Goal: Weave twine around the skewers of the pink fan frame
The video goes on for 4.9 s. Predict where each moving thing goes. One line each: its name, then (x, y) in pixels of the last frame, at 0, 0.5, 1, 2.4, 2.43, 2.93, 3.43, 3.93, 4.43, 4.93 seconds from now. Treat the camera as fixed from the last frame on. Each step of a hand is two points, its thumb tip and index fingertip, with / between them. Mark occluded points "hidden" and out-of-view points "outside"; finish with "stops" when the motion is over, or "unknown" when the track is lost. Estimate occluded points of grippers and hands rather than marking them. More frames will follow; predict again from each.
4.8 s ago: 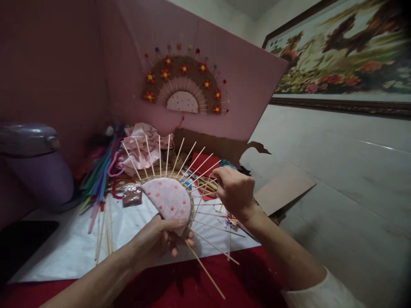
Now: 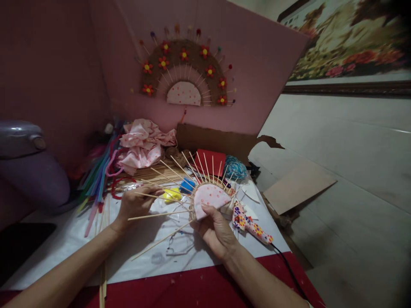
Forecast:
pink semicircular fan frame with skewers: (208, 198) (210, 198) (205, 198) (193, 211) (192, 211) (200, 204) (201, 202) stops
jute twine strand: (175, 203) (169, 197) (167, 201) (171, 209) (171, 209) (175, 209) (180, 208) (185, 208) stops
left hand: (160, 193)/(163, 190) (150, 187)/(149, 189) (146, 184)/(147, 185) (172, 197)/(170, 200) (172, 197)/(170, 199) unknown
right hand: (203, 205)/(205, 203) (203, 205)/(206, 202) (200, 207)/(201, 206) (187, 231)/(180, 220) (187, 232)/(180, 220) (194, 217)/(190, 211) (197, 216)/(193, 210) (199, 212)/(197, 206) (198, 213)/(194, 207) (197, 213)/(198, 208)

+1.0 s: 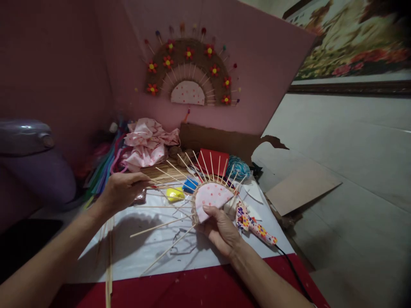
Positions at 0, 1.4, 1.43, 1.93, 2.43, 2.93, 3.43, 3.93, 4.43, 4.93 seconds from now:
pink semicircular fan frame with skewers: (209, 198) (197, 210) (196, 210) (204, 203) (206, 201) (209, 200) (207, 201) stops
jute twine strand: (171, 199) (175, 207) (175, 208) (179, 207) (185, 207) stops
left hand: (151, 183)/(151, 183) (175, 196)/(173, 199) (176, 195)/(174, 198) unknown
right hand: (204, 207)/(205, 205) (192, 230)/(184, 219) (191, 231)/(184, 219) (198, 217)/(194, 211) (201, 215)/(197, 209) (203, 211)/(201, 205) (202, 212)/(198, 206) (201, 212)/(202, 207) (202, 211)/(202, 204) (202, 216)/(200, 210)

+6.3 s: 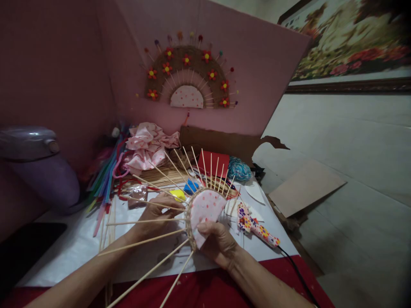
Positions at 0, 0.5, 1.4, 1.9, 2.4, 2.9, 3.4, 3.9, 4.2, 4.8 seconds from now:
pink semicircular fan frame with skewers: (205, 211) (204, 212) (203, 210) (202, 215) (202, 219) (201, 223) (204, 219) (209, 211) stops
jute twine strand: (184, 211) (177, 207) (168, 202) (162, 216) (165, 221) (179, 215) (184, 218) (190, 216) stops
left hand: (181, 209)/(184, 211) (163, 193)/(164, 193) (143, 180)/(144, 180) (135, 186)/(128, 194) (147, 191)/(148, 192) (173, 201)/(171, 196) (188, 214)/(188, 211) (189, 223)/(192, 204) (191, 222)/(189, 205) (191, 216)/(192, 207)
right hand: (199, 230)/(191, 219) (199, 225)/(194, 218) (200, 224)/(198, 220) (200, 234)/(188, 220) (201, 240)/(187, 230) (201, 245)/(188, 237) (202, 239)/(186, 226) (205, 225)/(196, 215) (204, 225)/(196, 217) (202, 230)/(193, 219)

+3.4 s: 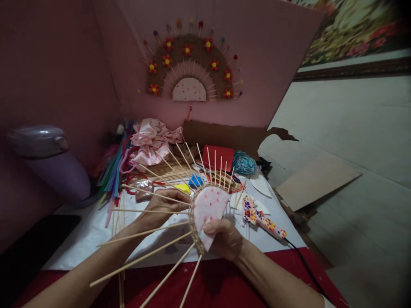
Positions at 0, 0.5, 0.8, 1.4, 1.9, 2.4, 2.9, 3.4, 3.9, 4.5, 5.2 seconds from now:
pink semicircular fan frame with skewers: (208, 210) (213, 203) (213, 203) (211, 205) (208, 212) (207, 213) (205, 216) (208, 212) (205, 206) (183, 186) (161, 212)
jute twine strand: (189, 210) (194, 208) (194, 208) (192, 208) (188, 209) (187, 209) (185, 206) (190, 212) (187, 214) (219, 201) (182, 220)
left hand: (193, 206)/(192, 203) (194, 215)/(196, 197) (195, 214)/(194, 198) (195, 208)/(197, 199) (193, 204)/(192, 202) (190, 203)/(192, 206) (187, 200)/(186, 202) (193, 207)/(196, 201) (185, 251)/(198, 188) (157, 181)/(159, 193) (160, 180)/(162, 181)
right hand: (206, 229)/(191, 217) (209, 217)/(200, 207) (208, 217)/(200, 209) (207, 221)/(197, 211) (206, 231)/(192, 221) (203, 235)/(189, 224) (202, 239)/(185, 225) (205, 234)/(191, 223) (199, 217)/(188, 216) (158, 203)/(157, 199) (200, 209)/(195, 214)

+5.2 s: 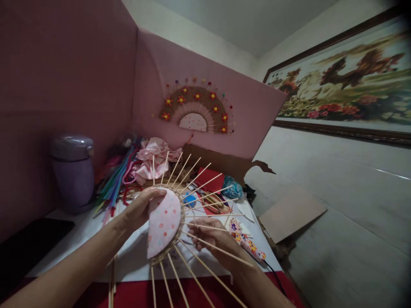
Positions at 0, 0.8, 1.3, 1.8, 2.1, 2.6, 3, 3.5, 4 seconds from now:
pink semicircular fan frame with skewers: (166, 222) (166, 222) (160, 222) (164, 226) (164, 226) (166, 229) (169, 230) (170, 233) (174, 231)
jute twine strand: (186, 228) (193, 223) (184, 227) (185, 227) (186, 226) (188, 227) (189, 226) (193, 226) (195, 223)
left hand: (168, 193)/(170, 194) (173, 193)/(172, 197) (168, 199)/(170, 197) (173, 201)/(173, 200) (173, 198)/(172, 199) (178, 199)/(178, 200) (179, 200)/(177, 202) (179, 211)/(181, 212) (182, 214)/(182, 211)
right hand: (199, 221)/(193, 227) (204, 207)/(206, 219) (203, 217)/(197, 217) (187, 225)/(186, 217) (189, 222)/(188, 216) (190, 227)/(190, 223) (191, 226)/(190, 225) (195, 223)/(193, 221) (195, 219)/(194, 219)

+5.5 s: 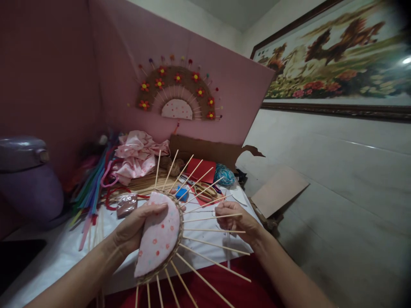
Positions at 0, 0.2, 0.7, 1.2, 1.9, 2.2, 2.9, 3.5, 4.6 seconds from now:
jute twine strand: (199, 211) (201, 212) (206, 226) (209, 225) (192, 251) (202, 242) (207, 241) (190, 250) (185, 248)
left hand: (170, 210)/(171, 210) (171, 211)/(171, 211) (171, 214)/(173, 213) (173, 215)/(175, 213) (174, 214)/(179, 215) (173, 213)/(175, 214) (171, 212)/(173, 211) stops
right hand: (215, 211)/(221, 216) (221, 211)/(224, 217) (230, 230)/(229, 236) (237, 245)/(230, 239) (202, 278)/(199, 287) (228, 265)/(218, 266) (252, 223)/(233, 235) (197, 234)/(195, 238) (191, 234)/(187, 234)

